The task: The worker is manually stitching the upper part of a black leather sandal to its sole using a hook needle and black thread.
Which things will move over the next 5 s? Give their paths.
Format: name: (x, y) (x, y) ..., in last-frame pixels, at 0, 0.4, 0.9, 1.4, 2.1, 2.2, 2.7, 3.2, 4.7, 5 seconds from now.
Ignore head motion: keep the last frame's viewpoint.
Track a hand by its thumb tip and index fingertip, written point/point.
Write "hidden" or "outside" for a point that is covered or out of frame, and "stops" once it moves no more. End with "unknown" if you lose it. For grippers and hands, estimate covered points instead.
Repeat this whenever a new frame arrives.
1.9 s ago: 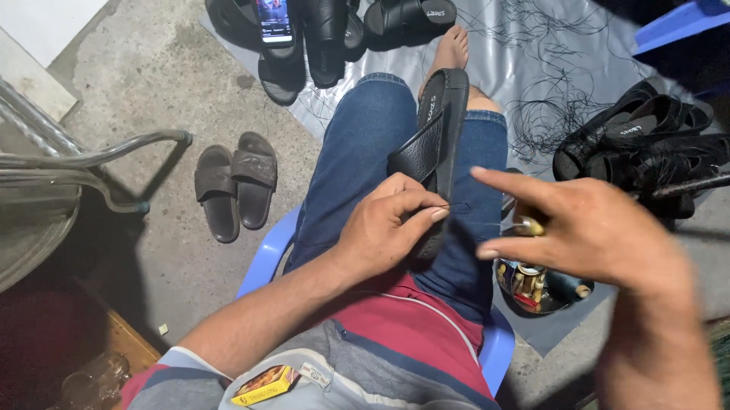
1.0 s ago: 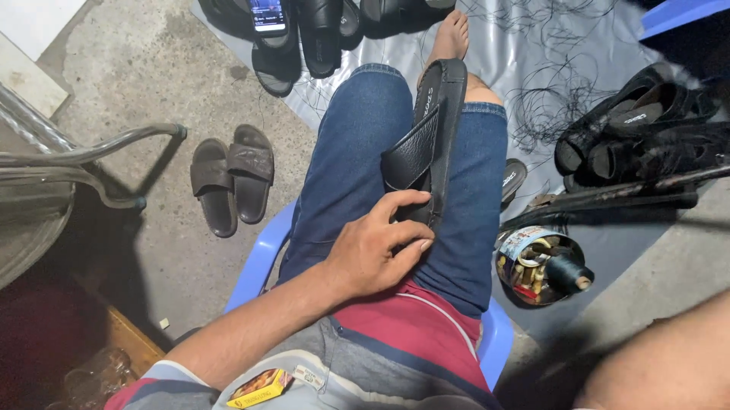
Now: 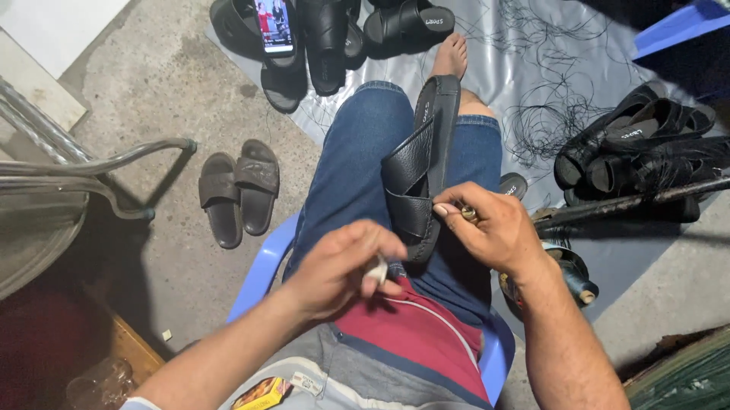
hook needle with wooden handle: (469, 213) (478, 222) (480, 250) (469, 233) (455, 212) (454, 212) (449, 212) hidden hidden hidden
black stitching thread: (431, 203) (440, 212) (438, 231) hidden hidden hidden hidden hidden hidden hidden
left hand: (379, 248)/(400, 262) (409, 239)/(408, 230) (336, 239)/(346, 246) (403, 244)/(392, 229) (414, 218)/(409, 234) (413, 218)/(408, 235) (410, 220)/(406, 233) (416, 229)/(415, 242) (414, 227)/(411, 240) (409, 251)/(412, 246)
right hand: (440, 205)/(437, 201) (446, 212)/(444, 209) (450, 253)/(444, 246) (495, 251)/(487, 214) (468, 222)/(440, 207) (470, 221)/(439, 207) (465, 224)/(436, 207) (457, 223)/(450, 220) (441, 216)/(453, 209) (439, 208)/(446, 206)

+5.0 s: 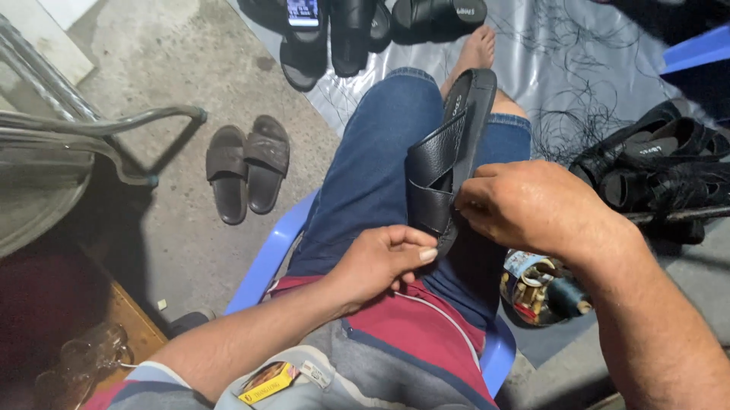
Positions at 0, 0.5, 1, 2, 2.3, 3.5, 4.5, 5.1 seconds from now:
hook needle with wooden handle: hidden hidden (474, 207) hidden hidden hidden (493, 239) outside
black stitching thread: hidden hidden hidden (423, 232) (423, 240) (479, 206) (458, 239) (432, 235)
left hand: (433, 253)/(434, 248) (451, 272)/(428, 245) (389, 253)/(396, 246) (412, 235)/(419, 229) (417, 237)/(396, 228) (408, 230)/(407, 219) (445, 238)/(452, 236) (427, 249)/(434, 237)
right hand: (469, 213)/(476, 212) (468, 215)/(468, 211) (480, 224)/(469, 212) (474, 216)/(466, 210) (473, 214)/(463, 211) (545, 235)/(512, 185) (470, 241)/(467, 233) (656, 206)/(668, 184)

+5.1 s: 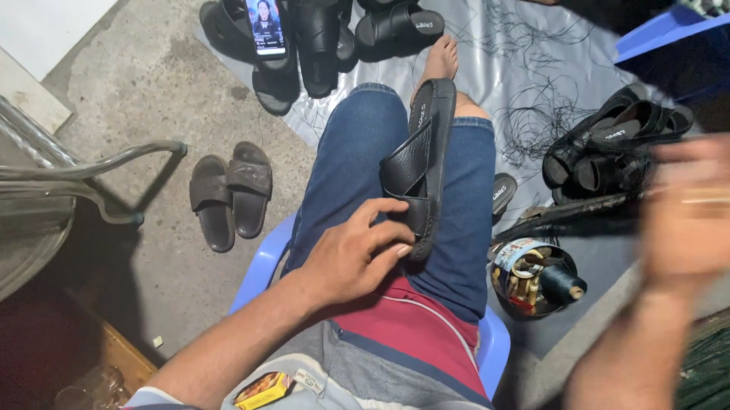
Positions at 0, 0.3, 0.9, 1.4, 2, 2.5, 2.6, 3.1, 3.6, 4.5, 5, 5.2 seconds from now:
black leather cross-strap sandal: (421, 166) (419, 172) (419, 172) (419, 172) (418, 172) (465, 149) (493, 116) outside outside (482, 176) (415, 203) (405, 205)
hook needle with wooden handle: (701, 202) (474, 231) (472, 220) (468, 233) (465, 244) (520, 246) (532, 255) (635, 332) (665, 363) (505, 299) (447, 301) (440, 305)
black stitching thread: (409, 235) (399, 234) (436, 212) (427, 218) hidden hidden hidden hidden hidden hidden hidden hidden
left hand: (402, 248)/(408, 236) (390, 241)/(389, 232) (397, 258)/(389, 238) (380, 260)/(389, 252) (332, 237)/(347, 234) (291, 235)/(292, 233) (298, 249)/(300, 224) (574, 383)/(612, 226) outside/(721, 297) (395, 299)/(409, 263) (411, 258)/(415, 228) (404, 276)/(397, 246)
right hand: (609, 182)/(616, 160) (450, 232)/(449, 219) (447, 213)/(444, 207) (441, 220)/(438, 218) (432, 240)/(441, 214) (495, 234)/(494, 234) (528, 228)/(519, 224) outside/(646, 256) outside/(664, 294) (471, 287)/(477, 290) (419, 293)/(438, 259) (411, 297)/(432, 264)

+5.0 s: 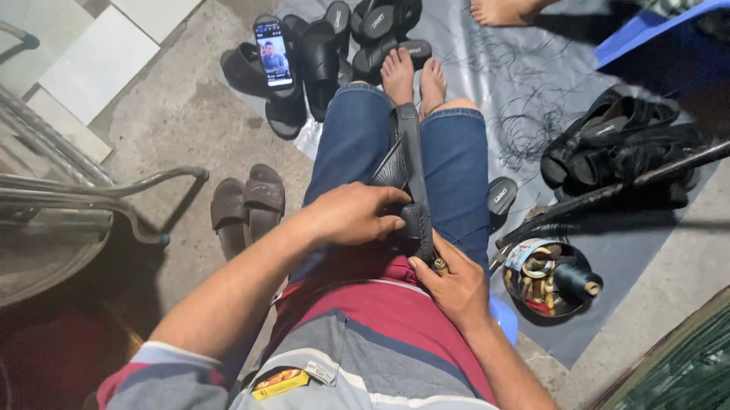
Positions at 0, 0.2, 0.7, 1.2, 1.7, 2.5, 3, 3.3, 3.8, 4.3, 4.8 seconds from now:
black leather cross-strap sandal: (404, 180) (396, 183) (394, 182) (407, 185) (410, 184) (416, 187) (413, 192) (415, 192) (420, 189) (413, 193) (426, 196)
hook needle with wooden handle: (439, 265) (433, 269) (433, 273) (442, 270) (446, 272) (474, 161) (435, 141) (435, 142) (440, 141) (440, 140) (462, 136)
left hand: (399, 219)/(404, 198) (396, 240)/(392, 222) (401, 232)/(396, 238) (388, 226)/(388, 225) (392, 222)/(391, 231) (408, 249)/(404, 252) (404, 247)/(406, 240) (402, 246)/(402, 256) (409, 216)/(399, 224) (396, 210)/(391, 206) (414, 198)/(411, 198)
right hand: (413, 260)/(428, 228) (406, 264)/(422, 231) (409, 270)/(424, 239) (412, 275)/(419, 242) (417, 276)/(424, 246) (446, 153)/(448, 131) (410, 138)/(417, 106) (411, 137)/(418, 107) (414, 136)/(423, 106) (414, 136)/(422, 106) (433, 134)/(448, 103)

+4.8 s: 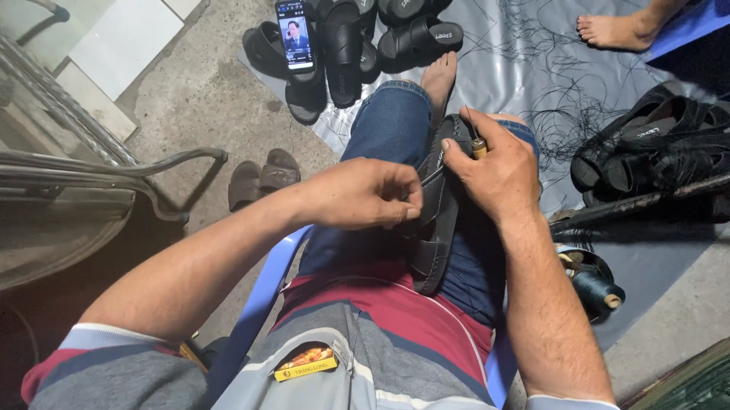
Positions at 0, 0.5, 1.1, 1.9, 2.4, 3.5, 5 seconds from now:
black leather cross-strap sandal: (436, 205) (417, 208) (426, 206) (423, 201) (422, 202) (435, 198) (432, 193)
hook needle with wooden handle: (478, 145) (458, 147) (467, 272) (459, 280) (482, 271) (480, 263) (457, 250)
black stitching thread: hidden hidden hidden (427, 263) (444, 254) (441, 249) hidden
left hand: (418, 214)/(416, 212) (40, 62)/(23, 49) (404, 258)/(423, 229) (409, 243)/(405, 231) (391, 244)/(403, 225) (416, 232)/(411, 219) (414, 246)/(423, 219)
right hand: (447, 141)/(466, 108) (431, 146)/(447, 115) (439, 270)/(446, 249) (437, 276)/(430, 267) (461, 266)/(455, 254) (452, 252)/(450, 244) (474, 266)/(454, 244)

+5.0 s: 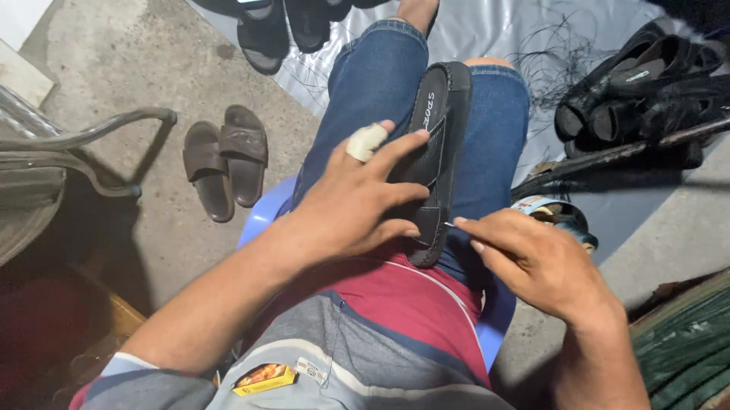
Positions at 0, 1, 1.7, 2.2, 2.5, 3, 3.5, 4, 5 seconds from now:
black leather cross-strap sandal: (435, 165) (437, 164) (445, 152) (445, 166) (435, 166) (440, 158) stops
hook needle with wooden handle: (462, 229) (457, 225) (458, 232) (459, 237) (458, 238) (467, 247) (467, 248) (468, 253) (463, 245)
left hand: (414, 229)/(423, 196) (424, 229)/(417, 217) (440, 226)/(441, 223) (427, 227)/(441, 207) (377, 217)/(389, 214) (452, 235)/(461, 229) (431, 200)/(439, 187) (422, 210)/(454, 199) (429, 204)/(441, 192)
right hand: (481, 246)/(458, 222) (474, 242)/(448, 219) (460, 242)/(454, 224) (448, 239)/(456, 221) (454, 243)/(453, 226) (458, 241)/(461, 223) (456, 235)/(461, 218) (457, 237)/(464, 222) (447, 232)/(456, 219)

